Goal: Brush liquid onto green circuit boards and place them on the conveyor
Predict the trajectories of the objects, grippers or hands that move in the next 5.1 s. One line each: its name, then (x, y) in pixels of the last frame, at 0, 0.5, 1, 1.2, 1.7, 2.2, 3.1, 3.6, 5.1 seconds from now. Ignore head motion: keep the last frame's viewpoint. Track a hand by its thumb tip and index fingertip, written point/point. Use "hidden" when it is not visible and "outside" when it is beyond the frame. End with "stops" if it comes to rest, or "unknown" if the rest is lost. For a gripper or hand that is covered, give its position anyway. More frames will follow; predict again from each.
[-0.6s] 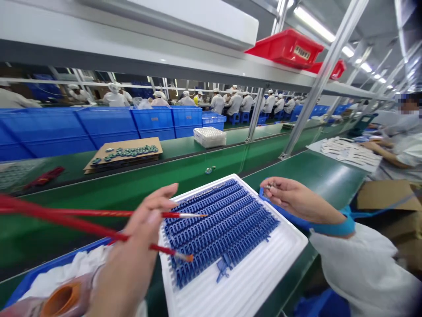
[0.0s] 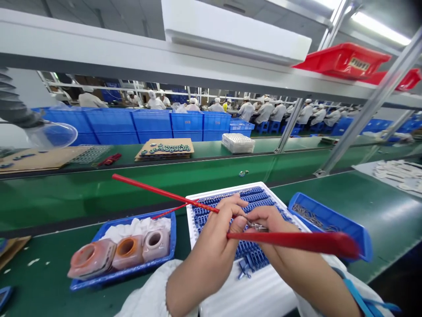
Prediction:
red paintbrush with yellow bristles: (178, 198) (176, 190) (191, 182) (193, 181) (157, 178) (145, 182) (154, 181) hidden (165, 167)
red paintbrush with orange bristles: (277, 239) (259, 214) (286, 233) (295, 248) (151, 175) (139, 208) (149, 206) hidden (262, 242)
bunch of small metal springs: (257, 227) (245, 213) (250, 223) (249, 223) (207, 197) (193, 186) (194, 185) hidden (220, 195)
left hand: (242, 217)/(250, 222) (235, 211)/(242, 216) (239, 220)/(245, 227) (239, 224)/(245, 230) (210, 195)/(221, 203) (189, 182)/(195, 188) (189, 185)/(192, 188) unknown
right hand: (255, 222)/(247, 220) (252, 216)/(247, 216) (252, 221)/(250, 226) (256, 219)/(253, 228) (261, 188)/(262, 193) (254, 185)/(259, 184) (252, 188)/(256, 187) (249, 186)/(253, 185) (227, 193)/(223, 198)

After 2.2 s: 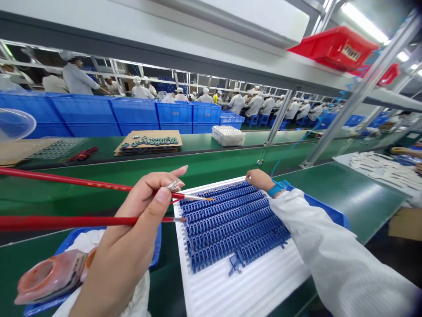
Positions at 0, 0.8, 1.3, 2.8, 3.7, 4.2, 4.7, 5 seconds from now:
red paintbrush with yellow bristles: (102, 185) (119, 182) hidden (139, 162) (103, 182) (109, 180) (132, 165) (179, 174)
red paintbrush with orange bristles: (92, 222) (112, 215) hidden (254, 244) (98, 217) (105, 213) (107, 214) (108, 226)
bunch of small metal springs: (173, 186) (175, 184) hidden (207, 194) (146, 181) (150, 180) (186, 184) (215, 199)
right hand: (244, 179)/(249, 178) (241, 182)/(245, 180) (239, 180)/(243, 179) (215, 192)/(211, 197) (245, 180)/(249, 179) (243, 182)/(247, 180) (242, 175)/(247, 176) (221, 191)/(218, 184)

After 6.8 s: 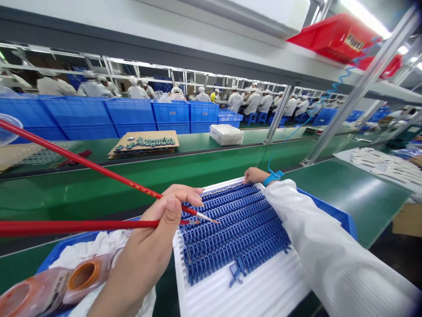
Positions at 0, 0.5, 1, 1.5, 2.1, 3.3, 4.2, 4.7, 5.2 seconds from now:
red paintbrush with yellow bristles: (112, 175) (133, 176) (142, 190) (132, 202) (95, 194) (109, 191) (124, 189) (128, 189) (134, 194)
red paintbrush with orange bristles: (96, 225) (97, 198) (252, 242) (255, 229) (62, 181) (85, 201) (93, 192) (93, 182) (112, 231)
bunch of small metal springs: hidden hidden (220, 203) (216, 203) (173, 186) (164, 185) (179, 187) (187, 189) (208, 200)
left hand: (176, 195)/(197, 208) (192, 194)/(207, 205) (214, 205)/(220, 202) (209, 200)/(214, 205) (162, 178)/(170, 185) (153, 175)/(166, 182) (172, 180)/(179, 189) (178, 183)/(185, 191) (200, 194)/(207, 198)
right hand: (241, 180)/(245, 180) (242, 170)/(238, 170) (219, 207)/(211, 200) (213, 216)/(205, 198) (250, 170)/(249, 171) (245, 180)/(248, 179) (242, 176)/(246, 176) (242, 172)/(247, 174) (196, 215)/(208, 211)

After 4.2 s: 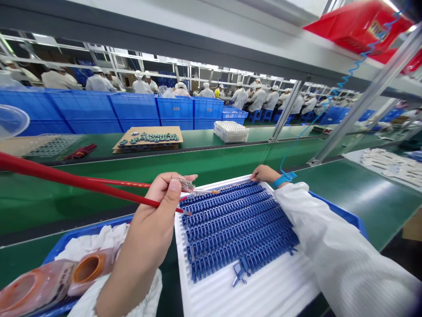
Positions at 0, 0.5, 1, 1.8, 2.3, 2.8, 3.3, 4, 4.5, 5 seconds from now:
red paintbrush with yellow bristles: (129, 184) (133, 184) (139, 189) (68, 211) (71, 208) (31, 230) (29, 235) (8, 236) (81, 196) (116, 185)
red paintbrush with orange bristles: (96, 187) (96, 176) (116, 227) (43, 222) (19, 219) outside outside outside (86, 220) (120, 204)
bunch of small metal springs: (185, 184) (193, 186) (215, 198) (152, 180) (159, 180) (149, 192) (150, 195) (131, 187) (133, 177) (154, 174)
left hand: (178, 176)/(184, 186) (184, 179)/(190, 188) (207, 192)/(214, 196) (140, 172)/(151, 179) (140, 177)/(158, 178) (126, 185)/(146, 188) (128, 187)/(148, 195) (109, 182)/(127, 190) (125, 174)/(133, 174) (148, 169)/(154, 173)
right hand: (247, 174)/(251, 174) (247, 170)/(251, 172) (203, 214)/(215, 210) (239, 276)/(238, 286) (227, 272)/(236, 277) (227, 269)/(233, 267) (227, 269)/(230, 267) (240, 257)/(237, 258) (255, 176)/(259, 176) (252, 178)/(255, 177)

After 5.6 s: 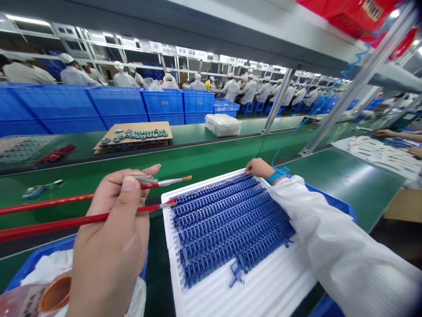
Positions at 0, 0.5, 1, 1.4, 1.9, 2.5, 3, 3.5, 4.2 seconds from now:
red paintbrush with yellow bristles: (86, 196) (124, 191) (133, 184) (131, 184) (45, 201) (72, 194) (107, 190) (127, 183) (161, 183)
red paintbrush with orange bristles: (82, 220) (73, 203) (186, 200) (234, 209) (29, 234) (59, 223) (52, 196) (169, 193) (175, 182)
bunch of small metal springs: (145, 180) (198, 193) (208, 198) (207, 195) (156, 187) (161, 186) (181, 193) (197, 198) hidden
left hand: (132, 175)/(145, 178) (189, 187)/(196, 195) (206, 197)/(212, 207) (202, 197)/(208, 204) (140, 177)/(155, 186) (150, 175)/(163, 184) (173, 182)/(179, 189) (197, 194)/(202, 201) (210, 205)/(224, 207)
right hand: (243, 172)/(246, 171) (241, 167)/(241, 165) (209, 202)/(215, 208) (208, 202)/(216, 199) (251, 165)/(255, 167) (246, 172)/(249, 171) (242, 164)/(246, 165) (195, 210)/(193, 201) (273, 181)/(281, 184)

